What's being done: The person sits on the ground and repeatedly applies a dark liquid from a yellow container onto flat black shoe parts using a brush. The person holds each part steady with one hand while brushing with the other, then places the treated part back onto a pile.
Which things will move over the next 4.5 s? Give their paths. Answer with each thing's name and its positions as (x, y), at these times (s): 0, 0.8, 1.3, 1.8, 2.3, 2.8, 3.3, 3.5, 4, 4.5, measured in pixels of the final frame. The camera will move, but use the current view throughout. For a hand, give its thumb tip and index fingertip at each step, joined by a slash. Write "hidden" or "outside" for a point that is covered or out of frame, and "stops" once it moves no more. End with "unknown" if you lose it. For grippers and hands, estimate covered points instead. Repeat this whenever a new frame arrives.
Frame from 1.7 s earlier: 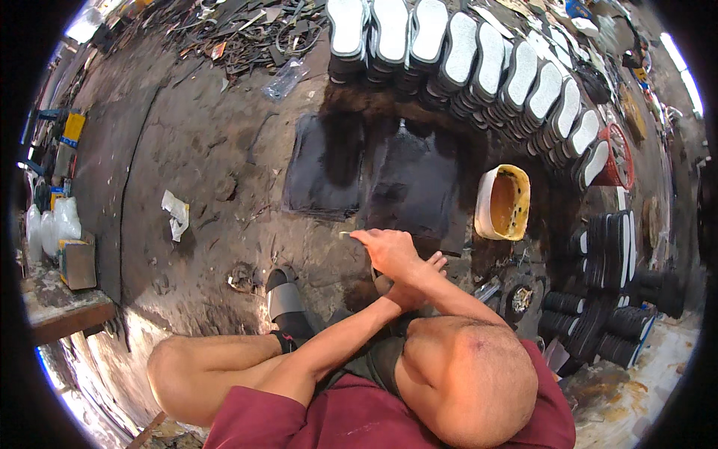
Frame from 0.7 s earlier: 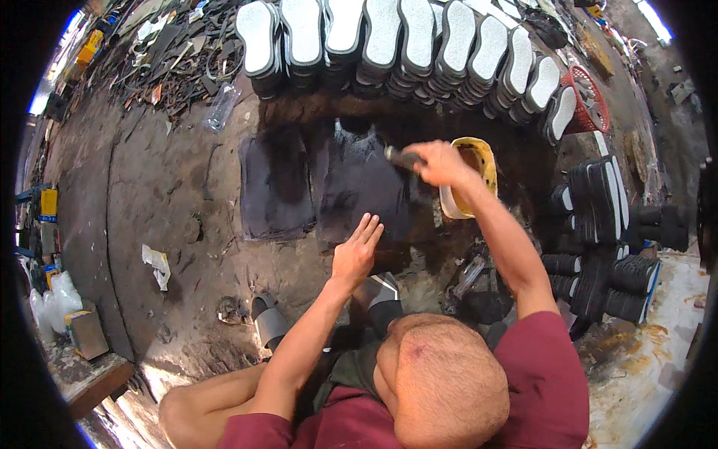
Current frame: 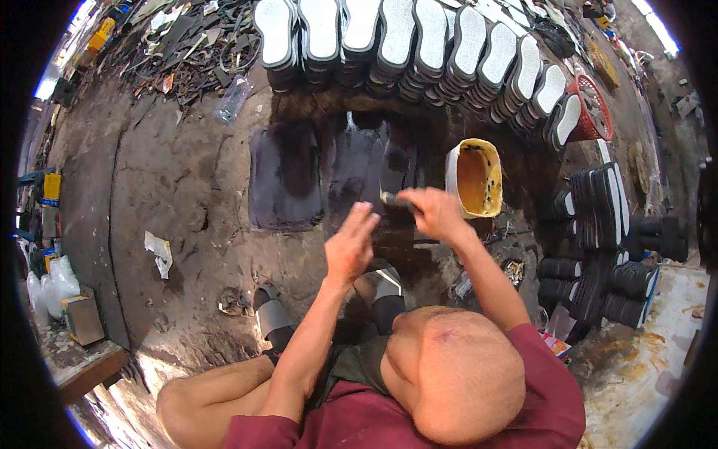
wide glue brush: (396, 200) (364, 193) (449, 155) (468, 177) (475, 164) (512, 216) (409, 120) (381, 154) (307, 221) (335, 226)
flat black rubber sheet: (371, 177) (371, 177) (372, 176) (281, 175) stops
left hand: (362, 231)/(373, 211) (335, 237)/(324, 222) (348, 215)/(334, 211) (273, 211)/(254, 211) (371, 230)/(378, 206) (362, 237)/(372, 215) (360, 242)/(372, 218) (362, 245)/(374, 225) (372, 244)/(379, 219) (410, 276)/(419, 254)
right hand: (410, 206)/(399, 194) (381, 198)/(367, 189) (442, 174)/(450, 155) (473, 182)/(482, 168) (475, 174)/(485, 162) (528, 218)/(525, 202) (421, 117)/(426, 99) (390, 152)/(398, 137) (333, 190)/(311, 193) (355, 231)/(337, 225)

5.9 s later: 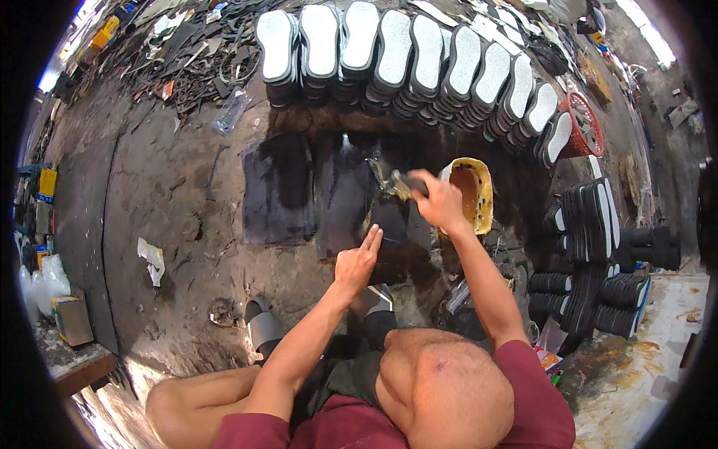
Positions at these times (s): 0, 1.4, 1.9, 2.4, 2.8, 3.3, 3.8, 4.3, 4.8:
wide glue brush: (406, 184) (362, 261) (470, 175) (414, 144) (367, 130) (359, 131) (331, 210) (337, 190) (322, 256)
flat black rubber sheet: (361, 195) (365, 193) (321, 157) (276, 192) stops
left hand: (365, 255)/(376, 228) (328, 249)/(326, 239) (292, 202)/(269, 195) (369, 249)/(372, 219) (364, 258)/(375, 235) (362, 251)/(373, 223) (402, 289)/(410, 273) (394, 270)/(389, 237) (415, 285)/(423, 263)
right hand: (411, 188)/(408, 173) (382, 261)/(367, 248) (467, 185)/(478, 163) (420, 151)/(426, 134) (367, 145)/(369, 131) (363, 137)/(353, 128) (345, 225)/(331, 217) (354, 197)/(341, 186) (348, 252)/(333, 240)

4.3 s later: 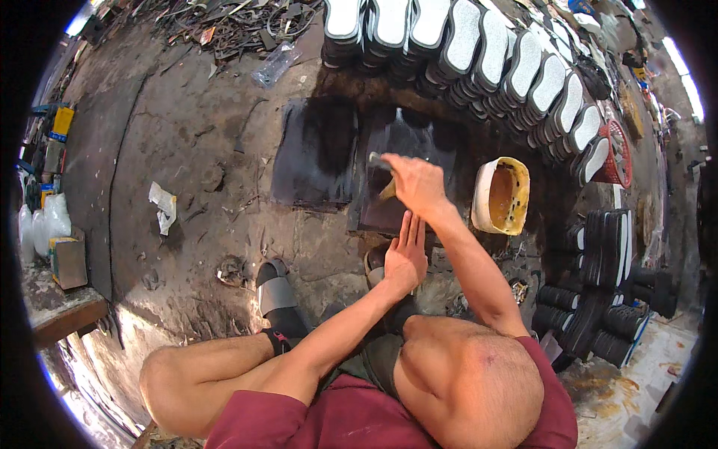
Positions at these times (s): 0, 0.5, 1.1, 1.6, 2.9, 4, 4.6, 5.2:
wide glue brush: (380, 163) (356, 228) (402, 153) (440, 154) (411, 140) (511, 203) (492, 139) (394, 116)
flat black rubber sheet: (403, 152) (403, 152) (403, 152) (403, 152) (403, 152) (421, 129) (327, 153) (327, 153)
left hand: (420, 254)/(421, 220) (437, 273)/(448, 252) (407, 237)/(418, 215) (395, 235)/(416, 214) (379, 225)/(376, 205) (394, 148)/(379, 134) (391, 230)/(395, 201) (385, 236)/(402, 214)
right hand: (397, 173)/(385, 160) (383, 228)/(371, 213) (423, 143)/(406, 136) (453, 165)/(441, 153) (422, 148)/(414, 136) (512, 213)/(519, 203) (493, 148)/(501, 134) (405, 133)/(397, 115)

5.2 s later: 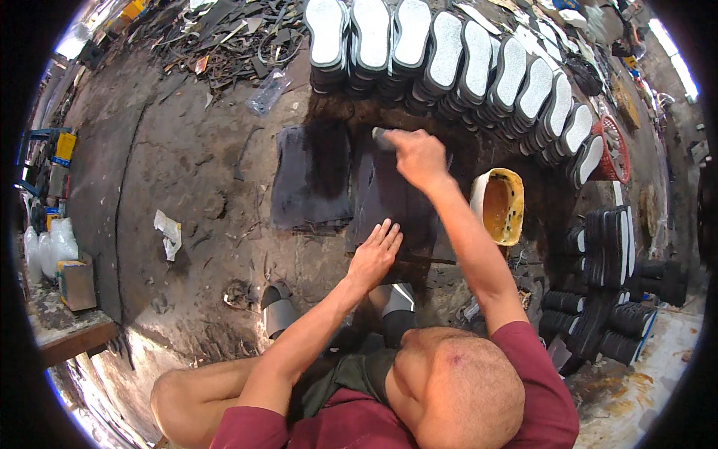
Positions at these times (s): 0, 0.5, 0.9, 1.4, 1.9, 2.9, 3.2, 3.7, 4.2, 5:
wide glue brush: (384, 138) (388, 143) (365, 204) (389, 239) (405, 245) (500, 181) (502, 178) (448, 154) (345, 178) (357, 230)
flat black rubber sheet: (396, 196) (396, 196) (396, 196) (396, 196) (396, 196) (380, 159) (326, 150) (315, 178) stops
left hand: (384, 256)/(399, 233) (389, 248)/(403, 219) (330, 219)/(332, 206) (300, 216)/(296, 203) (346, 220)/(346, 206) (372, 154)/(371, 150) (292, 167)/(295, 159) (390, 249)/(403, 226) (392, 257)/(402, 234) (425, 297)/(428, 289)
right hand: (395, 154)/(387, 136) (408, 151)/(394, 138) (386, 209)/(371, 199) (410, 243)/(395, 228) (416, 256)/(401, 247) (496, 191)/(504, 177) (496, 189)/(504, 176) (448, 159)/(455, 144) (358, 181)/(345, 172) (379, 239)/(362, 228)

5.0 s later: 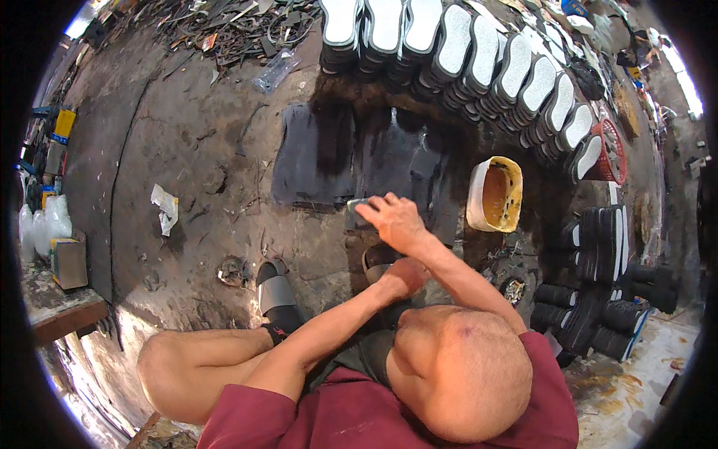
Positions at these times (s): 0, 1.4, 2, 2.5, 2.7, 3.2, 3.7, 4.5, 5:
wide glue brush: (358, 209) (437, 151) (414, 229) (403, 139) (406, 149) (425, 199) (497, 183) (526, 193) (537, 198)
flat black rubber sheet: (402, 167) (402, 167) (402, 167) (402, 167) (402, 167) (402, 167) (403, 142) (325, 120) (318, 148)
left hand: (421, 281)/(424, 273) (390, 225)/(406, 193) (381, 214)/(374, 186) (397, 254)/(403, 214) (395, 238)/(394, 207) (360, 208)/(370, 180) (372, 123)/(370, 118) (285, 117)/(285, 109) (308, 202)/(306, 192)
right hand: (379, 219)/(363, 207) (444, 167)/(442, 151) (431, 242)/(419, 229) (419, 142)/(409, 126) (420, 158)/(404, 146) (431, 210)/(433, 187) (496, 187)/(505, 174) (528, 200)/(536, 191) (538, 204)/(547, 195)

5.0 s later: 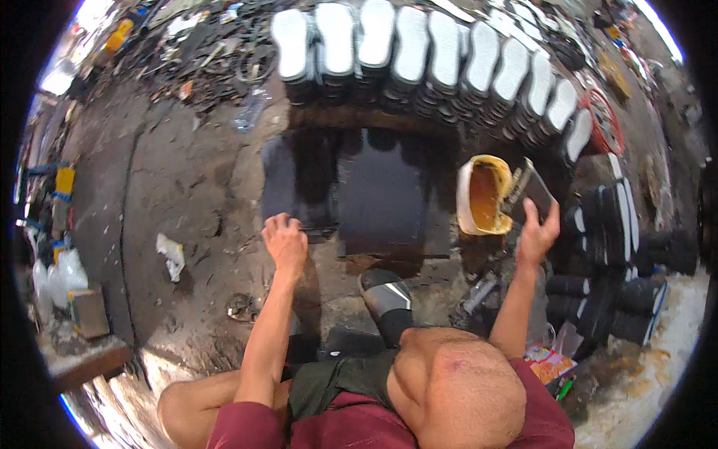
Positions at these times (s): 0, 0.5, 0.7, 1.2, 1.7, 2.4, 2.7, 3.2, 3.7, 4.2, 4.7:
wide glue brush: (527, 192) (525, 186) (524, 233) (475, 120) (377, 126) (358, 188) (345, 254) (387, 128) (430, 186) (414, 159) (416, 172)
left hand: (300, 233)/(296, 225) (355, 211)/(324, 184) (356, 212)/(332, 177) (379, 244)/(389, 225) (380, 252)/(390, 229) (391, 249)/(400, 222) (426, 284)/(431, 268) (400, 250)/(412, 229) (397, 252)/(409, 231) (395, 250)/(410, 222) (382, 247)/(384, 227)
right hand: (529, 199)/(538, 187) (529, 190)/(534, 176) (532, 236)/(534, 218) (487, 127)/(490, 105) (383, 132)/(383, 117) (373, 189)/(361, 183) (370, 260)/(349, 253) (401, 135)/(386, 131) (439, 185)/(428, 172) (428, 167)/(422, 155) (426, 180)/(421, 167)

